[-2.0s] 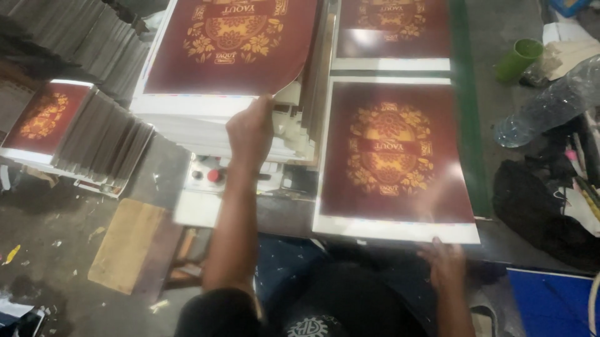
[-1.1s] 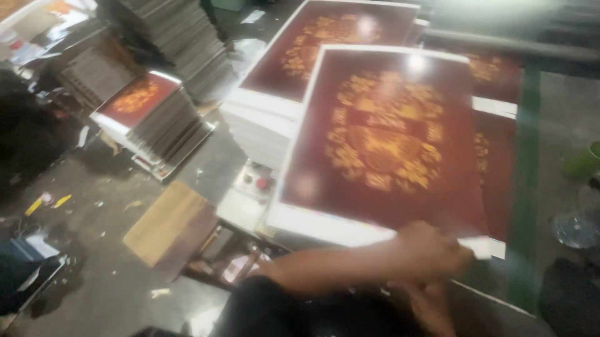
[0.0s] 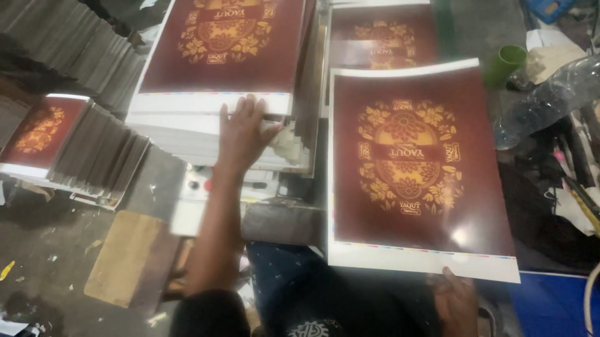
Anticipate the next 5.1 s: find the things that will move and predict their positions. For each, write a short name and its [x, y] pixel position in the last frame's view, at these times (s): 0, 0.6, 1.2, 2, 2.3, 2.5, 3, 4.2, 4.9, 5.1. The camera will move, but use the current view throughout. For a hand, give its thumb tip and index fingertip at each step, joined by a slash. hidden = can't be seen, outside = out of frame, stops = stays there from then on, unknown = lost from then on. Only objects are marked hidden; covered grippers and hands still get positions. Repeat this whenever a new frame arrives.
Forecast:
red and gold printed sheet: [410, 154] [401, 175] outside stops
red and gold printed sheet: [228, 16] [234, 19] [230, 28] [325, 119] [369, 134] [402, 144] [408, 169] [396, 22] stops
red and gold printed sheet: hidden hidden hidden [229, 21] [229, 21] [229, 21] [237, 18] [282, 91] [346, 126] [387, 133]
left hand: [280, 127]/[261, 98] [255, 102]/[253, 111] [243, 88]/[246, 99] [389, 225]/[387, 214] [293, 128]/[297, 119] [280, 119]/[269, 98] [268, 108]/[260, 98] [353, 211]/[349, 207] [314, 160]/[312, 149] [275, 119]/[268, 108]
right hand: [445, 268]/[450, 254] [424, 266]/[424, 262] [414, 228]/[418, 221] [392, 236]/[392, 228] [426, 250]/[425, 242] [446, 261]/[445, 253] [450, 269]/[451, 259] [402, 232]/[404, 221] [418, 243]/[416, 234] [439, 253]/[438, 240]

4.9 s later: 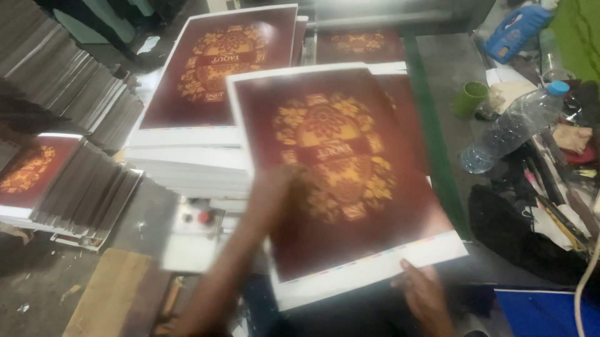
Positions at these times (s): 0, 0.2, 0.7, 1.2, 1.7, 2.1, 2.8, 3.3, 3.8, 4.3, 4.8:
red and gold printed sheet: [333, 154] [369, 160] [392, 178] [386, 182] [369, 175] [359, 53] stops
red and gold printed sheet: [225, 64] [225, 64] [231, 57] [235, 60] [253, 93] [276, 118] [326, 149] [382, 172] [393, 187] [380, 182] [383, 135]
red and gold printed sheet: hidden hidden hidden hidden [188, 88] [188, 88] [188, 88] [188, 88] [248, 67] [270, 90] [249, 110]
left hand: [304, 186]/[302, 176] [266, 149]/[260, 139] [262, 140]/[250, 122] [235, 105]/[237, 108] [279, 162]/[276, 170] [323, 207]/[320, 211] [343, 210]/[342, 197] [271, 145]/[260, 120] [251, 113]/[253, 115] [276, 146]/[275, 156] [298, 176]/[298, 179]
right hand: [406, 266]/[404, 257] [426, 275]/[425, 262] [441, 281]/[438, 272] [431, 283]/[428, 277] [405, 255]/[404, 254] [404, 251]/[405, 243] [397, 261]/[392, 252] [444, 288]/[444, 274] [443, 293]/[442, 283] [422, 280]/[422, 272] [405, 246]/[407, 243]

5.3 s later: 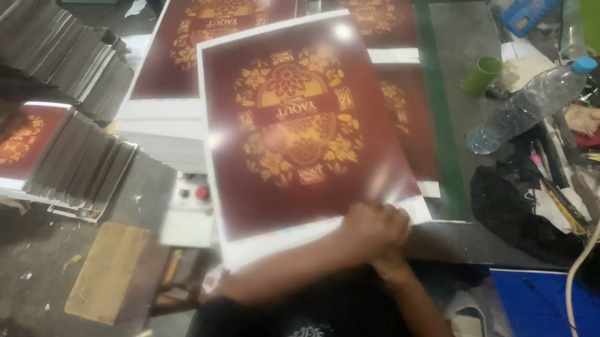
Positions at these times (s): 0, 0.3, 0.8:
red and gold printed sheet: [295, 110] [318, 124] [392, 150]
left hand: [406, 229]/[396, 221] [379, 216]/[375, 205] [274, 116]/[267, 92]
right hand: [364, 244]/[368, 232] [392, 237]/[391, 230] [442, 262]/[439, 257]

